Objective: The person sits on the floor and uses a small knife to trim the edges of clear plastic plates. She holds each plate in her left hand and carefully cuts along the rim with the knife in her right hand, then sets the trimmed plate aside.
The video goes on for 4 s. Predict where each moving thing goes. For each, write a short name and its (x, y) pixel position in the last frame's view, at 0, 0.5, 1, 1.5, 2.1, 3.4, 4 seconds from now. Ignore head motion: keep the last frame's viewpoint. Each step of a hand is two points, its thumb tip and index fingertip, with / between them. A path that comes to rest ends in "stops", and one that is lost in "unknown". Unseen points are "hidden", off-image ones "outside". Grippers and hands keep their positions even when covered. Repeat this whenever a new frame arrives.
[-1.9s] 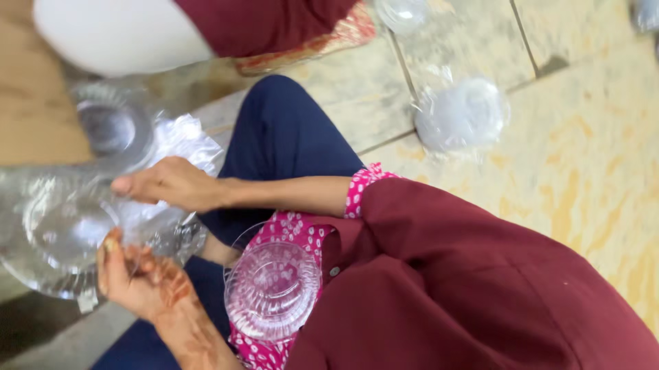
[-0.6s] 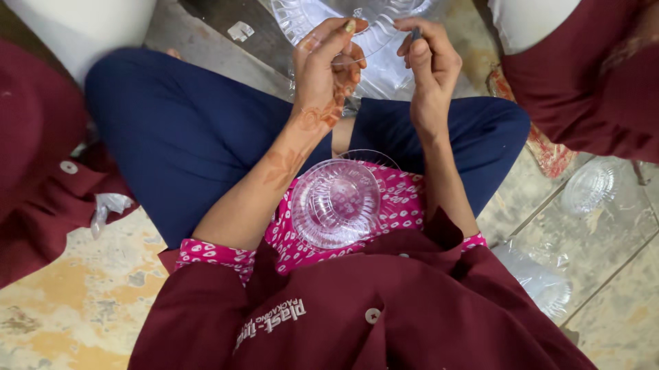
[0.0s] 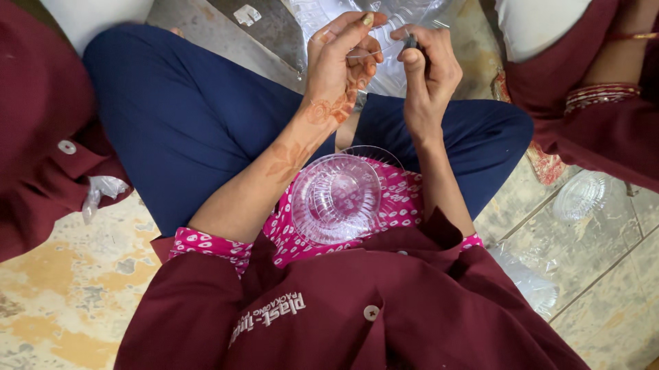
small dark-handled knife: (410, 43) (445, 40) (412, 47) (414, 50) (417, 45) (424, 48) (434, 54)
clear ribbed plastic plate: (355, 12) (356, 18) (359, 20) (362, 18) (363, 21) (366, 32) (357, 32)
left hand: (365, 17)/(382, 19) (371, 31)/(387, 35) (369, 25)/(386, 27) (370, 22)/(386, 26) (374, 27)/(390, 30) (371, 32)/(388, 38) (369, 25)/(385, 34)
right hand: (405, 49)/(400, 37) (447, 47)/(438, 36) (405, 55)/(407, 44) (409, 59)/(405, 52) (411, 48)/(408, 44) (424, 60)/(414, 55) (437, 60)/(422, 56)

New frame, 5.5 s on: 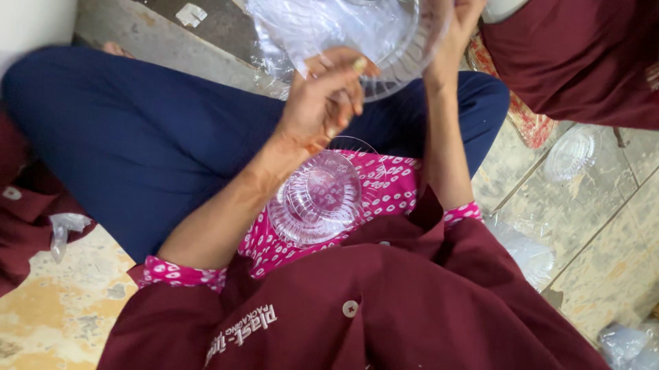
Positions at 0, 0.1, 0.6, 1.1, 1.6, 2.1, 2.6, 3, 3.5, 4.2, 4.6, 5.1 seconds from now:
small dark-handled knife: hidden hidden (390, 38) (389, 22) (424, 14) (396, 31) (421, 42) (451, 19) (439, 25) (409, 12) (411, 30) (405, 30)
clear ribbed plastic plate: (366, 26) (364, 22) (330, 16) (329, 20) (324, 14) (331, 18) (346, 15) (341, 8) (333, 14) (323, 18) (330, 24) (343, 26)
left hand: (351, 52)/(364, 60) (351, 52)/(363, 62) (321, 26)/(338, 37) (327, 33)/(345, 41) (319, 22)/(338, 31) (326, 29)/(344, 39) (344, 32)/(357, 47) (326, 6)/(343, 16) (328, 12)/(341, 17) (324, 19)/(340, 29) (329, 25)/(346, 35) (343, 25)/(360, 38)
right hand: outside outside (395, 47)/(380, 43) (395, 34)/(386, 33) (431, 20)/(410, 20) (400, 39)/(385, 33) outside outside (410, 2)/(404, 10) (418, 17)/(404, 4) (431, 11)/(398, 29) (429, 10)/(400, 35)

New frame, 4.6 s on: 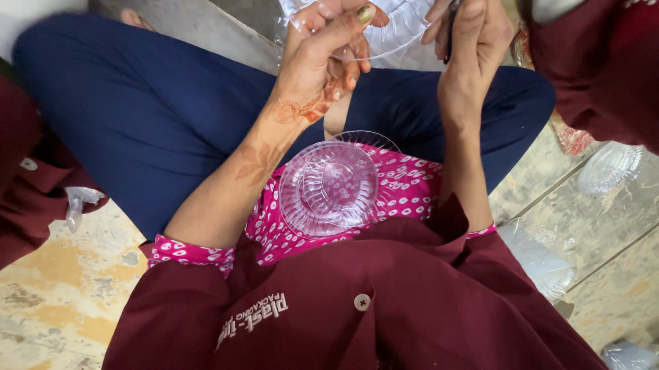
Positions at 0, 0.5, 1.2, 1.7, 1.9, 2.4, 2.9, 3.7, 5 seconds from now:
small dark-handled knife: (451, 23) (444, 21) (449, 17) (450, 15) (443, 18) (431, 17) (430, 14) (416, 27) outside
clear ribbed plastic plate: (360, 10) (375, 12) (364, 5) (366, 7) (363, 10) (363, 4) outside (367, 2) outside
left hand: (360, 12)/(377, 23) (375, 12)/(393, 26) outside/(376, 6) outside/(387, 13) outside/(385, 11) (362, 1)/(382, 11) outside/(382, 9) outside/(388, 8) outside
right hand: (477, 4)/(437, 20) (476, 0)/(438, 25) (477, 3)/(440, 21) outside/(441, 17) (474, 0)/(436, 18) (457, 2)/(424, 20) (382, 34)/outside (392, 33)/(405, 28) outside

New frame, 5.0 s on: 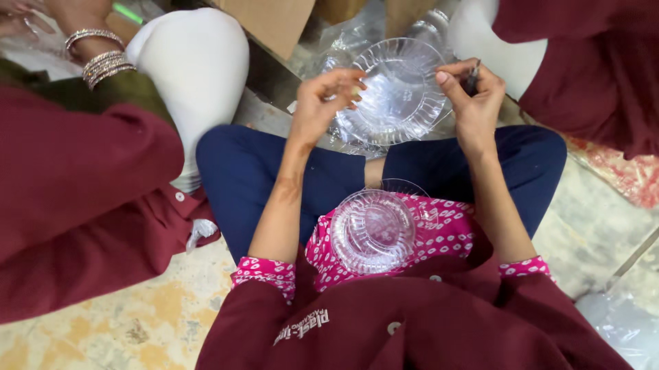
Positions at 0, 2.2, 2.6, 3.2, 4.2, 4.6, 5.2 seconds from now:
small dark-handled knife: (472, 79) hidden hidden (417, 99) (501, 84) (529, 76) (490, 84)
clear ribbed plastic plate: (397, 211) (397, 211) (399, 195) (374, 139) (427, 89) (423, 68) (356, 49)

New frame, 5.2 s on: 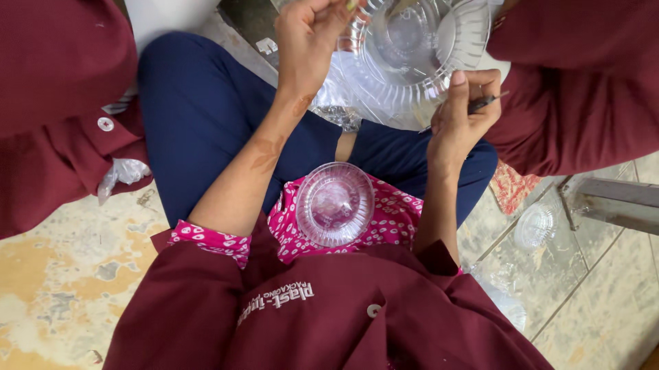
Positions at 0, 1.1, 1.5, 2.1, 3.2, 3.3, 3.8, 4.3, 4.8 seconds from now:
small dark-handled knife: (476, 104) (480, 76) (486, 72) (415, 94) (480, 66) (477, 72) (440, 100) (413, 112) (494, 95)
clear ribbed plastic plate: (417, 36) (406, 41) (397, 47) (402, 35) (409, 43) (413, 44) (395, 17) (396, 17) (412, 14)
left hand: (350, 3)/(360, 3) (387, 53)/(400, 48) (385, 51)/(399, 56) (383, 43)/(397, 47) (393, 60)/(402, 70) (394, 62)/(401, 73) (378, 49)/(386, 56) (384, 58)/(393, 65) (385, 57)/(401, 47)
right hand: (464, 69)/(464, 81) (477, 46)/(477, 43) (516, 45)/(473, 61) (451, 74)/(425, 91) (520, 42)/(475, 62) (518, 50)/(473, 66) (468, 74)/(434, 92) (447, 95)/(418, 108) (481, 60)/(480, 66)

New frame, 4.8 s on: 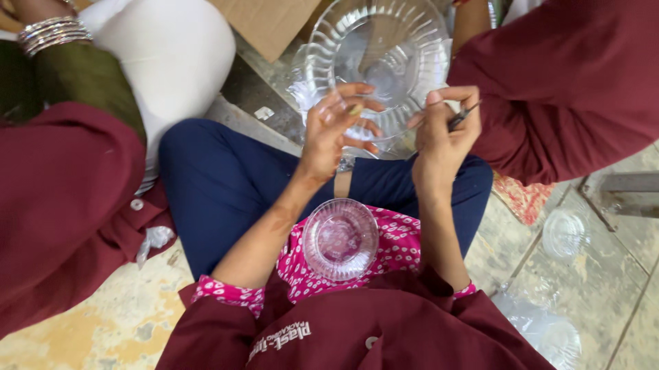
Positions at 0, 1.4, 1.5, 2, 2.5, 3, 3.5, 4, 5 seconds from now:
small dark-handled knife: (457, 119) (478, 108) (475, 116) (497, 209) (439, 211) (471, 207) (441, 157) (454, 147) (407, 132)
clear ribbed plastic plate: (379, 67) (391, 108) (391, 126) (441, 206) (401, 217) (426, 200) (378, 172) (365, 113) hidden
left hand: (355, 107)/(368, 96) (373, 137)/(383, 136) (369, 148)/(377, 150) (346, 178)/(350, 166) (320, 199)/(331, 189) (329, 203)/(333, 192) (342, 148)/(347, 149) (358, 97)/(354, 86) (322, 198)/(328, 195)
right hand: (437, 94)/(439, 98) (458, 101)/(451, 98) (450, 104)/(450, 102) (484, 198)/(478, 195) (434, 209)/(432, 205) (462, 196)/(457, 195) (433, 151)/(432, 145) (441, 136)/(434, 136) (399, 135)/(397, 131)

